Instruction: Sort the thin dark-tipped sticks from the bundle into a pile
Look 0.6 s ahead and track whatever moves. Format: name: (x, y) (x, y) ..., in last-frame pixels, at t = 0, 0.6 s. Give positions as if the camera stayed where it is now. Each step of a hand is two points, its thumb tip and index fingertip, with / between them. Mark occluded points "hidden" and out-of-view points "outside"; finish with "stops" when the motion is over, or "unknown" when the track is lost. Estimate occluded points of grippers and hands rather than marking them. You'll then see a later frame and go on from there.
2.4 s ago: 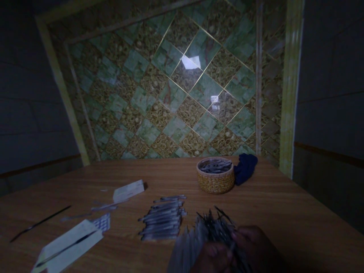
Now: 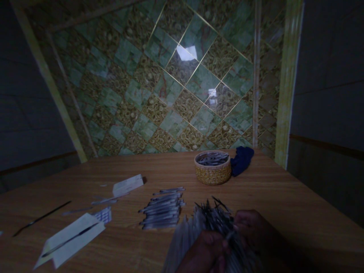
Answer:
left hand: (228, 238)/(229, 256) (198, 220)/(201, 232)
right hand: (234, 227)/(236, 231) (236, 217)/(231, 219)

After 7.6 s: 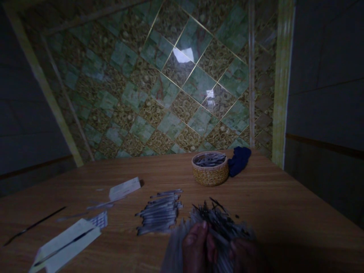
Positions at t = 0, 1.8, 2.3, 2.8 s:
thin dark-tipped stick: (220, 237) (219, 237) (210, 231) (193, 223)
left hand: (208, 221)/(210, 233) (207, 221)/(211, 236) (195, 217)/(199, 235) (191, 217)/(192, 234)
right hand: (228, 239)/(230, 263) (227, 238)/(228, 254) unknown

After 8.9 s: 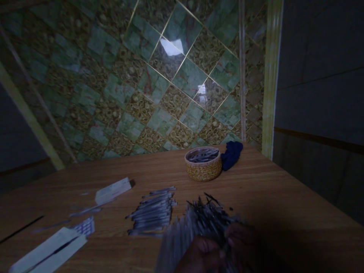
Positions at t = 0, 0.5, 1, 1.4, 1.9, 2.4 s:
thin dark-tipped stick: (225, 249) (226, 250) (225, 250) (226, 250) (227, 256) (227, 250)
left hand: (226, 253)/(225, 270) (226, 251)/(225, 269) (226, 250)/(226, 270) (226, 251)/(226, 271) (229, 257)/outside (227, 251)/outside

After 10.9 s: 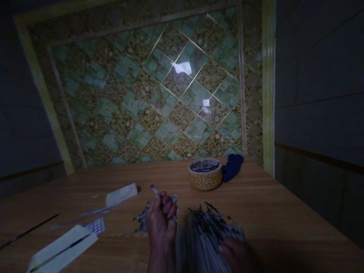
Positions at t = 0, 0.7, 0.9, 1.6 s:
thin dark-tipped stick: hidden (206, 242) (218, 233) (212, 224)
left hand: (159, 198)/(162, 199) (209, 225)/(216, 233) (216, 233)/(224, 244) (203, 225)/(206, 220)

